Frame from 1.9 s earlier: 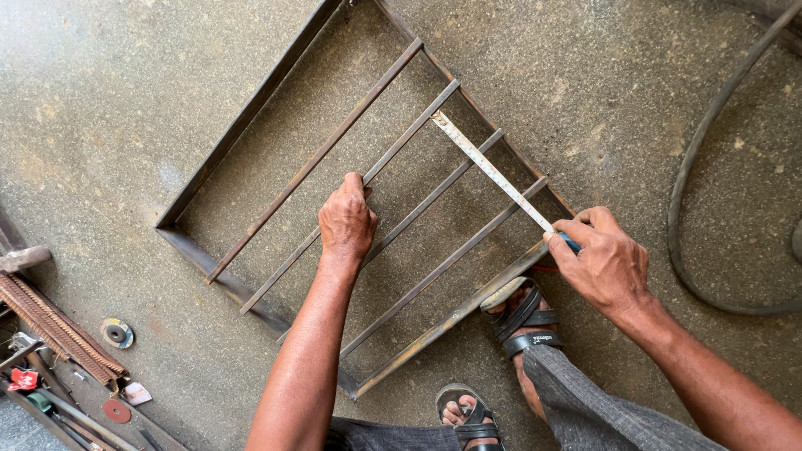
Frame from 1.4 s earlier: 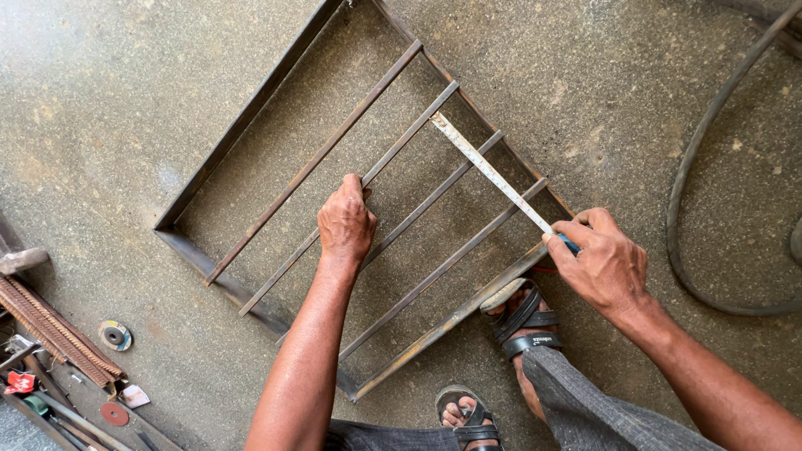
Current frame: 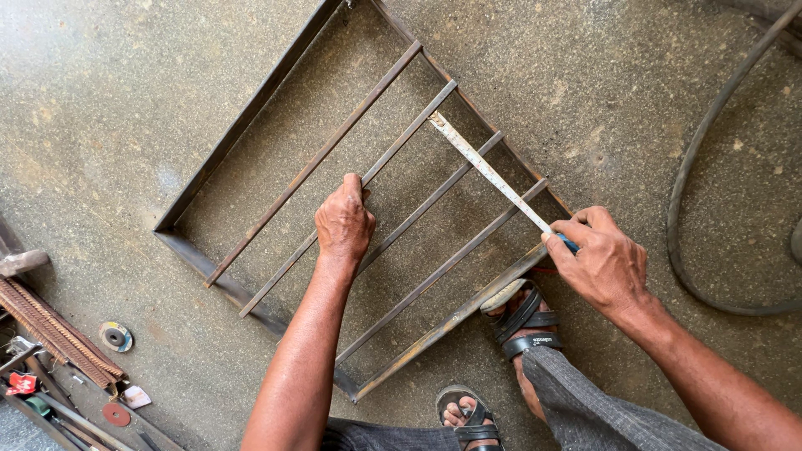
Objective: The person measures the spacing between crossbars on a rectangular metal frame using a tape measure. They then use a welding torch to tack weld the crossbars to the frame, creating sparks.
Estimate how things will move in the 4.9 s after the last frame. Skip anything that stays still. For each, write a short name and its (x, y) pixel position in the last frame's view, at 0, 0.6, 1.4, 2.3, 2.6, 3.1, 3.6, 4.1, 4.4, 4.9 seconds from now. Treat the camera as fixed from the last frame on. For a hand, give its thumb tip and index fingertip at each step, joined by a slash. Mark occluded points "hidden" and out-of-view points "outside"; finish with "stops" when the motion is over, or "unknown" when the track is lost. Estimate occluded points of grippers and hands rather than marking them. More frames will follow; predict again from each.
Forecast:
blue tape measure with white blade: (510, 192) (510, 192) (508, 193) (506, 194) (506, 195) (507, 193) (506, 192) (480, 174) (477, 173) (476, 163)
rusty brown steel crossbar: (315, 163) (315, 163) (315, 163) (315, 163) (315, 163) (315, 163) (315, 163) (315, 163) (309, 182) (312, 174)
left hand: (356, 194)/(354, 196) (359, 194)/(355, 196) (353, 191)/(357, 197) (354, 194)/(354, 198) (354, 194)/(353, 197) (356, 192)/(354, 198) (357, 191)/(353, 196) (357, 192)/(327, 177) (310, 193)/(300, 169) (300, 202)/(302, 182)
right hand: (549, 241)/(555, 233) (549, 242)/(554, 233) (548, 242)/(553, 233) (545, 243)/(552, 232) (546, 242)/(552, 231) (546, 242)/(552, 232) (548, 239)/(553, 230) (527, 224)/(534, 213) (516, 217)/(525, 205) (516, 214)/(525, 204)

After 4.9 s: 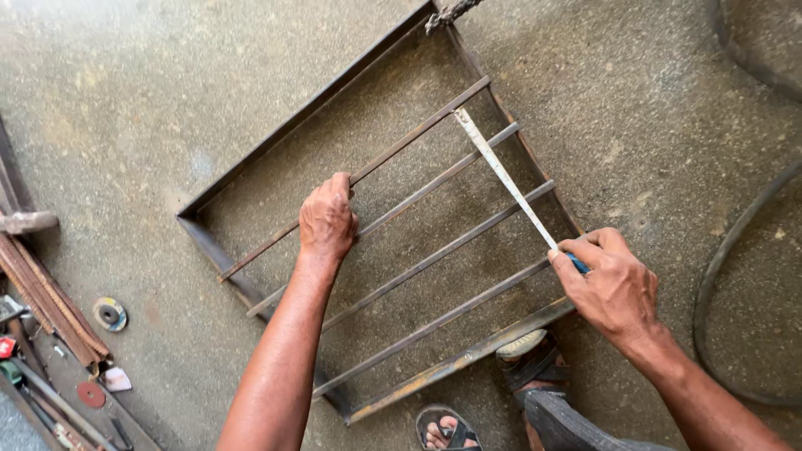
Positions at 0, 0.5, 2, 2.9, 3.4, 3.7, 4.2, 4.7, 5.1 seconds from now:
blue tape measure with white blade: (521, 200) (518, 197) (520, 196) (520, 194) (503, 161) (462, 140) (445, 119) (437, 113) (558, 216)
rusty brown steel crossbar: (355, 179) (352, 176) (353, 173) (355, 173) (351, 171) (344, 172) stops
left hand: (337, 204)/(343, 185) (335, 199)/(342, 188) (338, 193)/(341, 185) (337, 196)/(344, 184) (349, 171)/(349, 174) (344, 167)/(344, 170) stops
right hand: (555, 258)/(562, 249) (551, 255)/(560, 246) (553, 252)/(562, 244) (555, 252)/(565, 243) (542, 224)/(552, 213) (497, 193)/(508, 185) (478, 175)/(491, 170) (482, 176)/(491, 164) (526, 221)/(535, 170)

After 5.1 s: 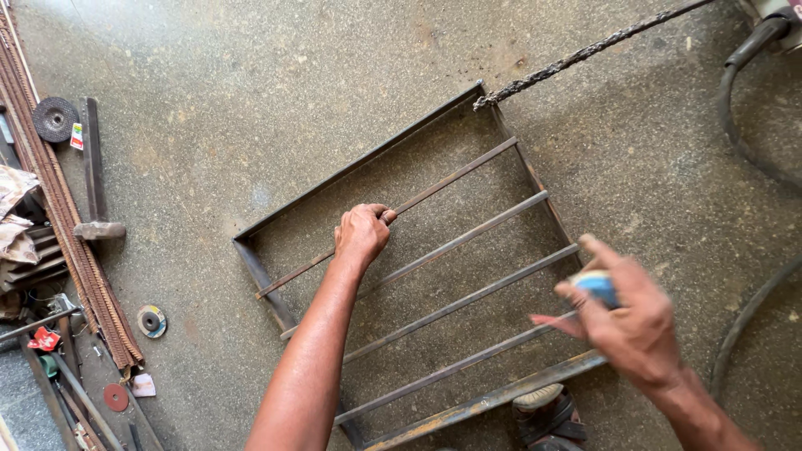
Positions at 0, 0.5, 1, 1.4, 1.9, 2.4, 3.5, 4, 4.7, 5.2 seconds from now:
blue tape measure with white blade: (595, 289) (554, 378) (630, 434) hidden hidden hidden hidden (701, 413) (538, 416) (512, 428)
rusty brown steel crossbar: (388, 217) (389, 214) (386, 212) (384, 213) (390, 219) (390, 210) (380, 177) stops
left hand: (393, 214)/(392, 216) (395, 215)/(393, 214) (399, 219)/(396, 215) (397, 221)/(393, 220) (396, 228)/(396, 225) (390, 220)/(381, 214) outside outside outside outside
right hand: (565, 289)/(577, 245) (535, 367)/(533, 341) (620, 440)/(629, 439) outside (501, 408)/(504, 405) (481, 327)/(484, 323) (501, 420)/(500, 398) outside outside/(610, 441) outside/(592, 438)

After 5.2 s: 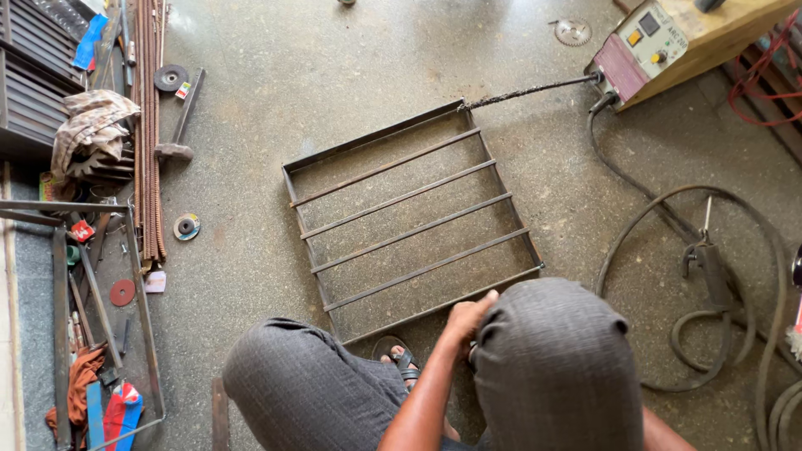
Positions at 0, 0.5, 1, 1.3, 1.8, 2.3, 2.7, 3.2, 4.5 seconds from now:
blue tape measure with white blade: (492, 286) (474, 290) (576, 292) (571, 289) (568, 266) (576, 286) (577, 284) (579, 238) (497, 222)
left hand: (495, 292)/(497, 311) (389, 223)/(402, 240) (438, 273)/(422, 250) (451, 264)/(443, 243) (474, 256)/(474, 240) (475, 254)/(477, 240) (483, 248)/(474, 243) (480, 250)/(470, 250) (489, 218)/(493, 226)
right hand: (540, 339)/(538, 326) (566, 374)/(564, 357) (597, 374)/(608, 372) (595, 362)/(602, 361) (594, 331)/(601, 327) (591, 331)/(597, 329) (603, 335)/(607, 333) (610, 286)/(615, 288) (545, 259)/(545, 258)

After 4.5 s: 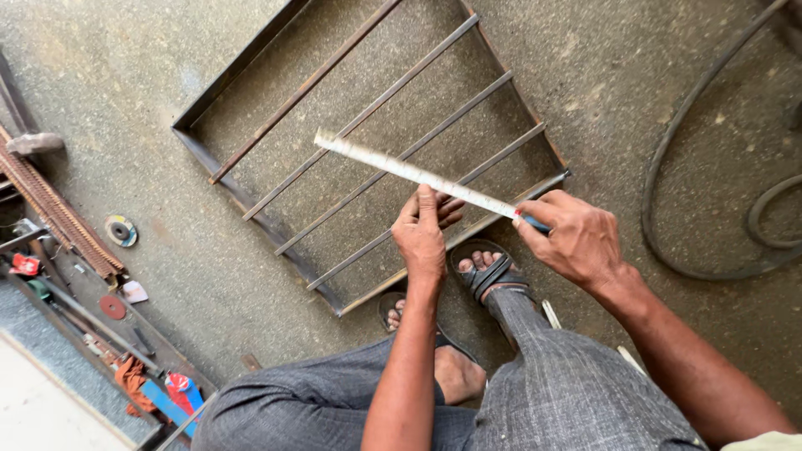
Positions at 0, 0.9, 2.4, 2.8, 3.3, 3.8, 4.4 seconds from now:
blue tape measure with white blade: (441, 184) (438, 199) (443, 197) (435, 195) (442, 199) (440, 200) (434, 204)
left hand: (425, 190)/(440, 185) (419, 192)/(431, 202) (451, 198)/(461, 204) (443, 195)/(454, 204) (415, 190)/(433, 189) (425, 190)/(429, 184) (417, 191)/(437, 193)
right hand: (521, 223)/(525, 211) (513, 232)/(511, 209) (516, 235)/(511, 231) (520, 233)/(516, 227) (533, 224)/(533, 223) (531, 231)/(530, 228) (512, 252)/(512, 250)

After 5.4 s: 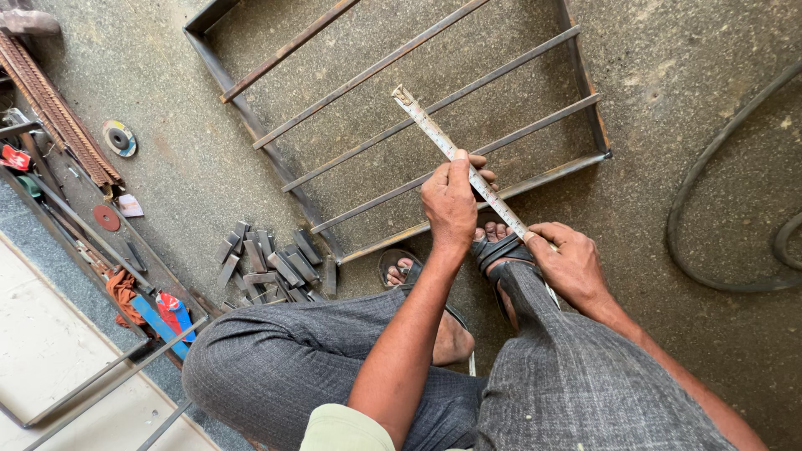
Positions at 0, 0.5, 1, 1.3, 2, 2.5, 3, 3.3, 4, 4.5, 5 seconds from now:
left hand: (461, 155)/(482, 163) (461, 159)/(485, 164) (460, 159)/(485, 163) (453, 155)/(484, 166) (441, 149)/(482, 171) stops

